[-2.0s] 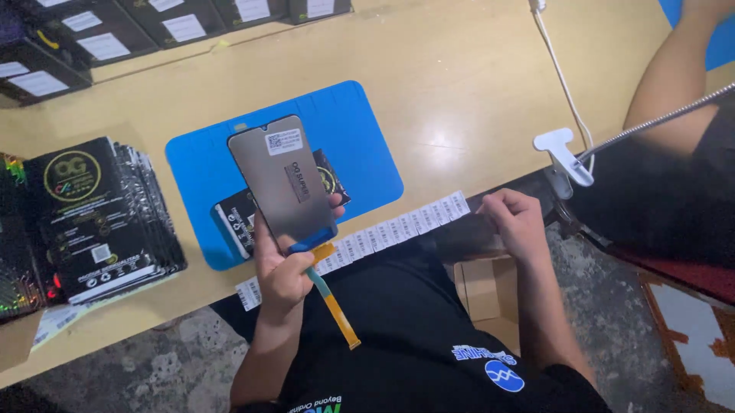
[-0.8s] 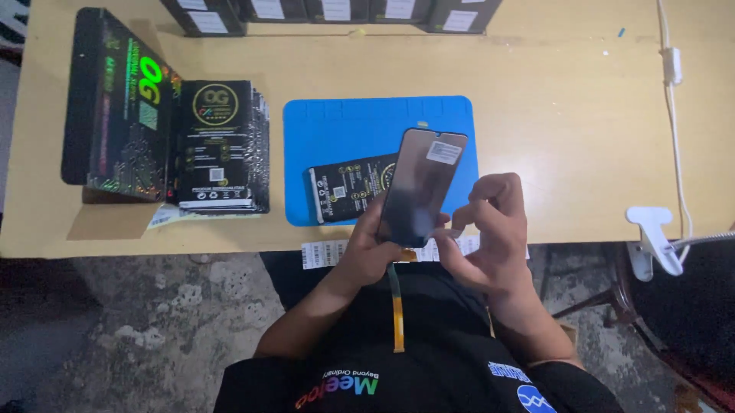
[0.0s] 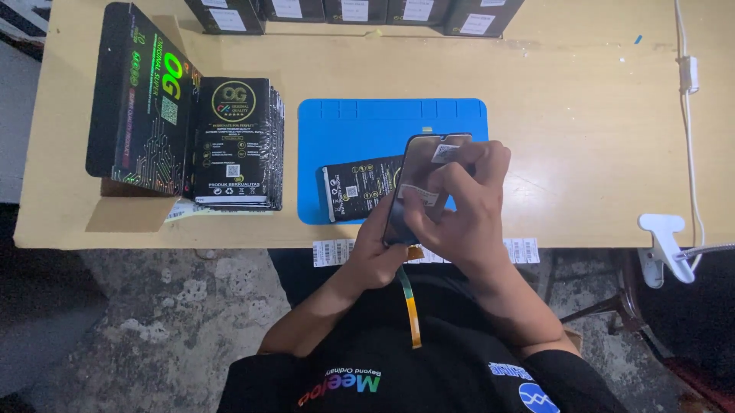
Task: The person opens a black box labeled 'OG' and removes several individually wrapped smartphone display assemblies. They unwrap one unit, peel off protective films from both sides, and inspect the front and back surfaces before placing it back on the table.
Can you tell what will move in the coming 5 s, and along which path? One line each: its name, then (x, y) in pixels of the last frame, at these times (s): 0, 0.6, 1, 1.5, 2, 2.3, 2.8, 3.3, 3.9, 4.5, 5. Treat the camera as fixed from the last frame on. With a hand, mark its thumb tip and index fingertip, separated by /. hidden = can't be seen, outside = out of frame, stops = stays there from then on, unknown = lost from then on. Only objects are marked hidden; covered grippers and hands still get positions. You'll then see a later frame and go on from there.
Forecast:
smartphone display with orange flex cable: (423, 186) (421, 187) (418, 194) (430, 200) (426, 199) (418, 189) (390, 169) (362, 157) (389, 169) (388, 169) (458, 159)
small white barcode sticker: (419, 195) (419, 194) (404, 193) (420, 198) (414, 198) (406, 186) (379, 163) (353, 154) (377, 167) (376, 170) hidden
left hand: (399, 249)/(408, 192) (414, 244)/(429, 189) (404, 255)/(418, 198) (397, 257)/(417, 208) (398, 262)/(414, 208) (397, 252)/(408, 188) (385, 228)/(371, 168) (346, 209)/(343, 154) (364, 225)/(383, 166) (368, 235)/(383, 166) (424, 211)/(451, 164)
right hand: (411, 187)/(435, 199) (405, 185)/(435, 193) (421, 183)/(475, 155) (404, 204)/(491, 120) (415, 207)/(488, 130) (438, 194)/(501, 131) (433, 199)/(461, 159) (462, 308)/(433, 274) (433, 306)/(426, 277) (429, 300)/(424, 276) (447, 207)/(449, 157)

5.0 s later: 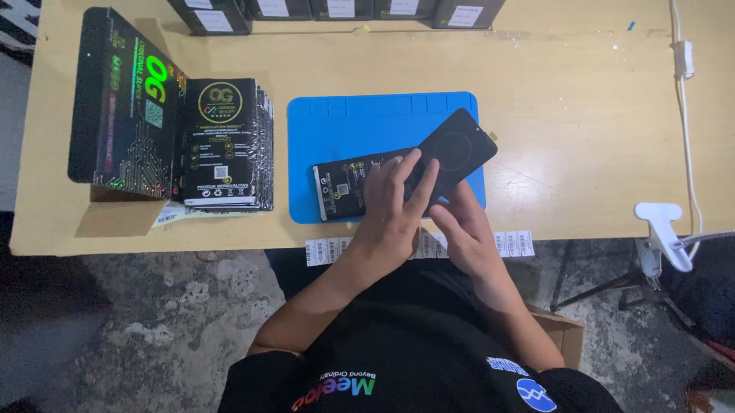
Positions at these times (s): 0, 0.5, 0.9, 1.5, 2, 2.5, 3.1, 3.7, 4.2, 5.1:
smartphone display with orange flex cable: (447, 158) (497, 158) (505, 161) (457, 165) hidden hidden hidden hidden hidden hidden
black OG bubble pouch: (363, 185) (381, 191) (385, 209) (395, 201) (404, 195) (545, 154) (526, 156) (517, 158) stops
black OG bubble pouch: (220, 142) (220, 142) (220, 142) (220, 142) (220, 142) (220, 142) (250, 194) (385, 203) (399, 213) (386, 195)
left hand: (415, 210)/(439, 164) (397, 224)/(386, 160) (406, 237)/(398, 178) (418, 228)/(393, 159) (404, 254)/(358, 161) (243, 210)/(217, 182) (235, 227)/(227, 228) (346, 219)/(350, 192) (379, 241)/(387, 202) (401, 233)/(391, 182)
right hand: (436, 207)/(437, 157) (494, 193)/(495, 169) (503, 199)/(508, 165) (449, 209)/(455, 163) (404, 230)/(400, 209) (541, 171)/(583, 143) (509, 186)/(529, 150) (455, 202)/(455, 198) (446, 210)/(439, 203) (551, 187)/(543, 200)

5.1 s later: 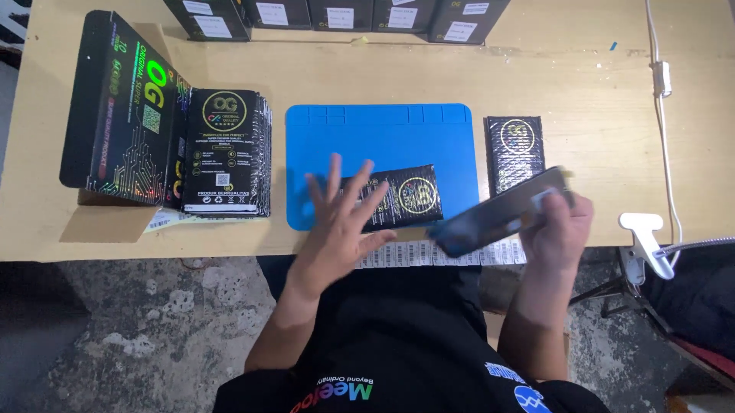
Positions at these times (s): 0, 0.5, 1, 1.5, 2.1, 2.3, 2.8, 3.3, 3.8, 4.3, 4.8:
smartphone display with orange flex cable: (501, 213) (407, 189) (360, 151) (364, 154) (361, 154) (360, 153) (364, 155) (364, 155) (370, 156) (344, 139) (377, 159)
black OG bubble pouch: (385, 198) (414, 193) stops
left hand: (400, 237)/(390, 186) (393, 265)/(404, 182) (367, 247)/(352, 147) (373, 245)/(358, 142) (374, 241)/(358, 150) (369, 240)/(353, 151) (369, 247)/(351, 158) (371, 250)/(354, 155) (363, 251)/(354, 159) (343, 205)/(338, 122) (377, 235)/(374, 156)
right hand: (543, 193)/(536, 205) (468, 196)/(441, 194) (418, 290)/(375, 251) (421, 274)/(379, 238) (420, 275)/(384, 245) (428, 271)/(394, 244) (422, 274)/(391, 235) (413, 274)/(392, 236) (405, 277)/(376, 239) (387, 300)/(360, 275) (391, 275)/(377, 247)

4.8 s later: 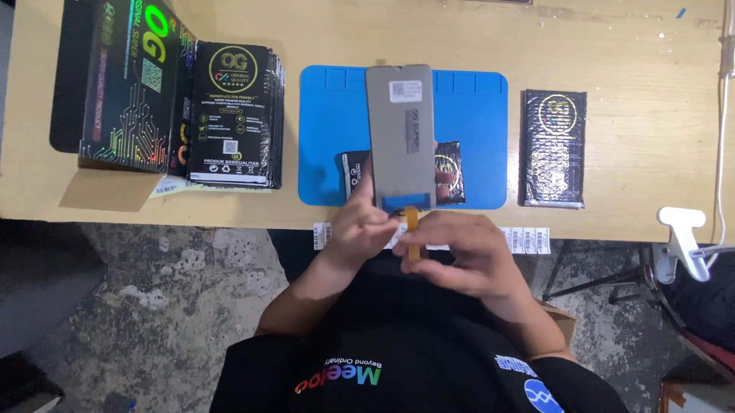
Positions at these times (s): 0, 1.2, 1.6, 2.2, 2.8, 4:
smartphone display with orange flex cable: (402, 138) (412, 152) (406, 149) (405, 149) (412, 154) (447, 166)
left hand: (396, 221)/(398, 131) (405, 236)/(403, 156) (403, 227)/(396, 148) (401, 235)/(392, 148) (418, 192)/(417, 152) (431, 234)/(448, 169)
right hand: (411, 271)/(398, 240) (427, 218)/(452, 165) (423, 216)/(419, 196) (413, 226)/(414, 204) (390, 222)/(450, 146) (453, 244)/(430, 231)

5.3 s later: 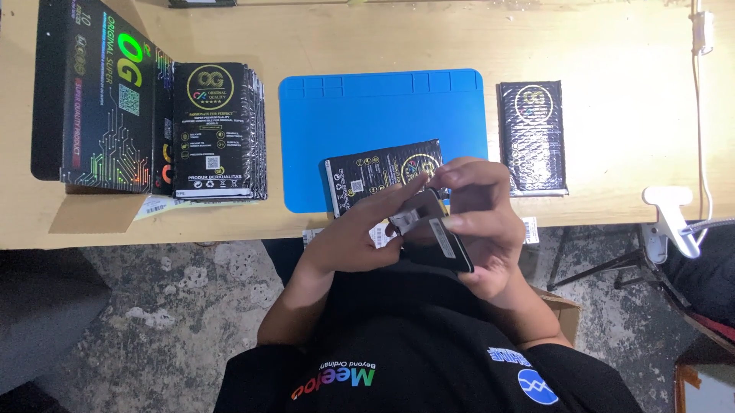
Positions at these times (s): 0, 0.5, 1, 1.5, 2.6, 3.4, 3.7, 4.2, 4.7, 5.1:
smartphone display with orange flex cable: (434, 227) (424, 150) (430, 155) (424, 165) (394, 215) (425, 182) (425, 178) (420, 176) (416, 190) (402, 212)
left hand: (404, 235)/(424, 170) (392, 200)/(383, 143) (428, 233)/(426, 176) (431, 238)/(447, 226) (391, 230)/(401, 215) (400, 238)/(393, 223) (387, 214)/(387, 207) (380, 196)/(386, 199) (388, 223)/(388, 228) (391, 248)/(386, 256)
right hand: (464, 283)/(448, 228) (440, 168)/(495, 103) (426, 174)/(435, 111) (427, 183)/(403, 119) (400, 238)/(387, 155) (416, 211)/(459, 127) (412, 205)/(464, 127) (408, 199)/(459, 122) (415, 207)/(433, 128) (400, 231)/(401, 141)

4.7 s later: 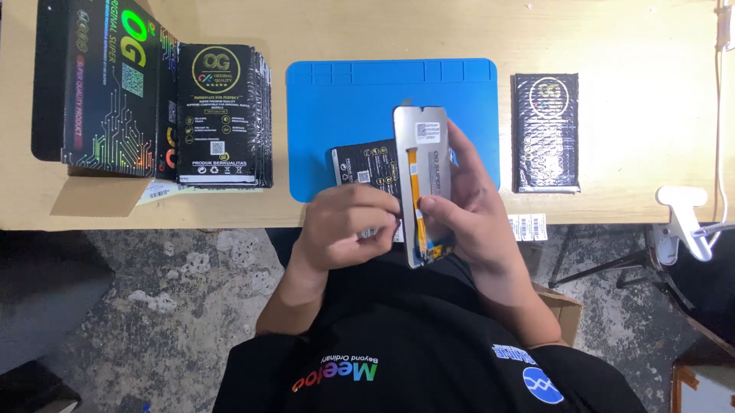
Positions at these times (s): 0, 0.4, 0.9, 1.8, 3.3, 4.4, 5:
smartphone display with orange flex cable: (425, 184) (411, 206) (412, 205) (414, 208) (424, 198) (479, 142) (409, 127)
left hand: (396, 217)/(396, 223) (398, 243)/(393, 251) (398, 248)/(401, 249) (399, 251)/(399, 256) (399, 251)/(396, 238) (416, 207)/(436, 210) (362, 175)/(357, 171)
right hand: (423, 201)/(445, 120) (408, 225)/(411, 132) (409, 227)/(419, 130) (409, 238)/(424, 136) (424, 224)/(447, 129) (461, 165)/(490, 125) (495, 139)/(503, 105)

